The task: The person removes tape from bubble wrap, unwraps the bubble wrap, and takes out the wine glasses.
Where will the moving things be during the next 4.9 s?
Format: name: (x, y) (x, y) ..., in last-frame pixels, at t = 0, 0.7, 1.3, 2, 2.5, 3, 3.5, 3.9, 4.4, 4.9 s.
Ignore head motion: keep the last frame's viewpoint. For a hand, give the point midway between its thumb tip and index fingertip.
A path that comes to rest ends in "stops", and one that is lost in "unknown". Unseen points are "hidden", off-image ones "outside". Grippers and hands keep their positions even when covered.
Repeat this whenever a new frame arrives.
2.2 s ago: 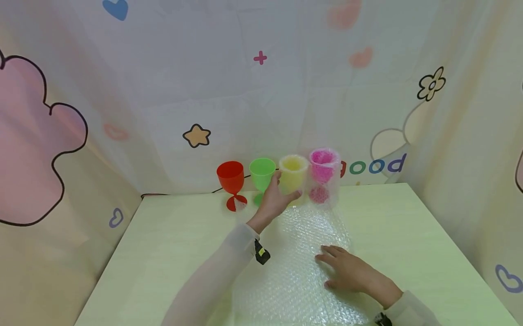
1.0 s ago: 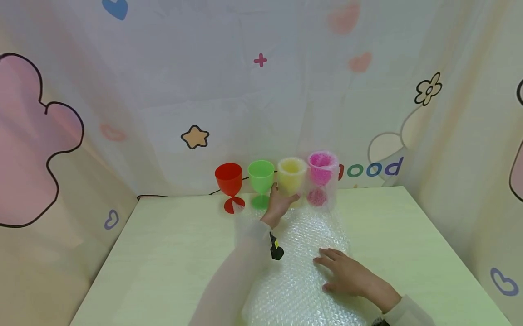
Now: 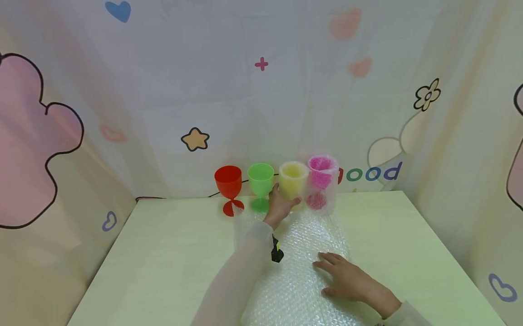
yellow plastic wine glass: (293, 182) (294, 183) (295, 183) (295, 176) (294, 182) (291, 198) (287, 218) (284, 229) (284, 236) (281, 238)
clear bubble wrap sheet: (293, 187) (295, 187) (296, 187) (296, 181) (295, 185) (292, 201) (288, 221) (285, 232) (285, 239) (281, 240)
left hand: (290, 188) (293, 182) (294, 181) (294, 175) (291, 181) (289, 198) (285, 217) (282, 226) (281, 232) (282, 235)
right hand: (316, 271) (316, 271) (315, 271) (316, 271) (317, 270) (316, 271) (316, 270) (316, 269) (313, 249) (295, 234)

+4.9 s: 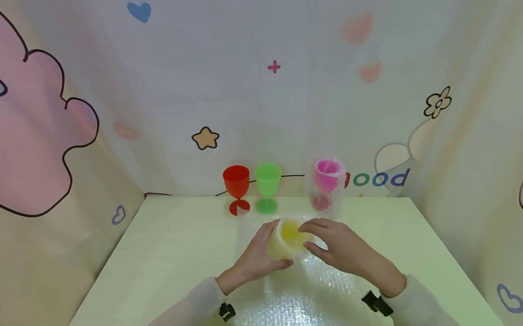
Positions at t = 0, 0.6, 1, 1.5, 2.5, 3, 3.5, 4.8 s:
yellow plastic wine glass: (288, 239) (286, 239) (285, 240) (285, 240) (284, 242) (287, 247) (289, 250) (288, 239)
left hand: (288, 236) (289, 235) (289, 236) (288, 236) (290, 238) (295, 242) (298, 244) (287, 236)
right hand: (303, 235) (292, 247) (294, 249) (294, 246) (295, 242) (303, 245) (306, 246) (314, 230)

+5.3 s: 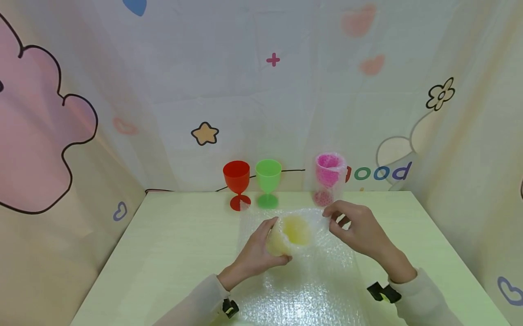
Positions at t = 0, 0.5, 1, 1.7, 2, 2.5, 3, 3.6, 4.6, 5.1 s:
clear bubble wrap sheet: (294, 233) (292, 229) (291, 229) (295, 229) (300, 227) (299, 223) (299, 218) (297, 221) (296, 218) (297, 216)
right hand: (326, 216) (322, 220) (312, 226) (318, 195) (318, 182) (325, 187) (303, 211) (303, 212) (300, 216) (297, 227)

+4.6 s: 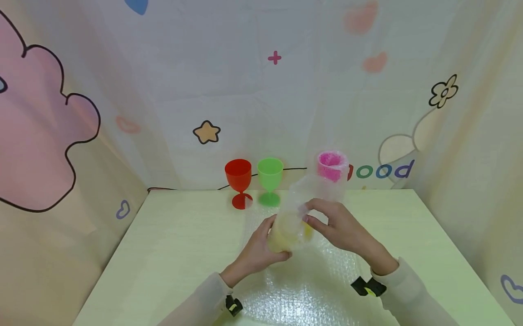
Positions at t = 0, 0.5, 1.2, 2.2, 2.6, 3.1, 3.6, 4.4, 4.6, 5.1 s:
right hand: (301, 214) (299, 226) (301, 224) (308, 231) (311, 227) (307, 228) (311, 224) (316, 227) (322, 215) (332, 206)

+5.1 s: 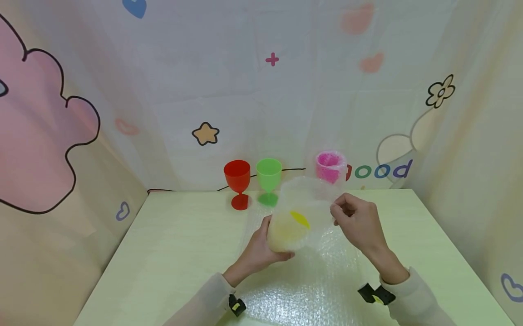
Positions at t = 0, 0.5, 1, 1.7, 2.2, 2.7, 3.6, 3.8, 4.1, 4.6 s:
yellow plastic wine glass: (288, 232) (282, 233) (280, 235) (288, 240) (290, 248) (291, 258) stops
clear bubble wrap sheet: (301, 216) (288, 217) (280, 221) (287, 229) (290, 239) (291, 252) stops
left hand: (288, 229) (284, 223) (282, 222) (284, 220) (285, 226) (283, 233) (293, 237) (293, 238) unknown
right hand: (330, 205) (331, 198) (317, 214) (307, 222) (308, 231) (307, 241) (302, 236) stops

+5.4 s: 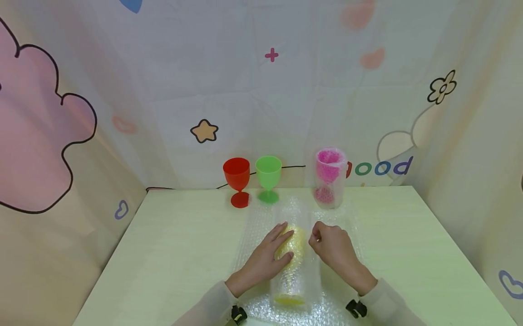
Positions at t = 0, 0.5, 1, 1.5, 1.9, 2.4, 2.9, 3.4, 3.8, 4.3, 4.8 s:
yellow plastic wine glass: (290, 256) (289, 257) (288, 255) (288, 256) (290, 258) (293, 261) (294, 266) (285, 263) (276, 260) (268, 259) (276, 262)
clear bubble wrap sheet: (296, 253) (300, 255) (301, 254) (301, 255) (303, 255) (305, 257) (306, 257) (301, 257) stops
left hand: (293, 237) (291, 236) (290, 236) (290, 236) (304, 246) (309, 248) (314, 248) (298, 246) (283, 242) (266, 241) (296, 234)
right hand: (314, 234) (326, 240) (320, 248) (315, 252) stops

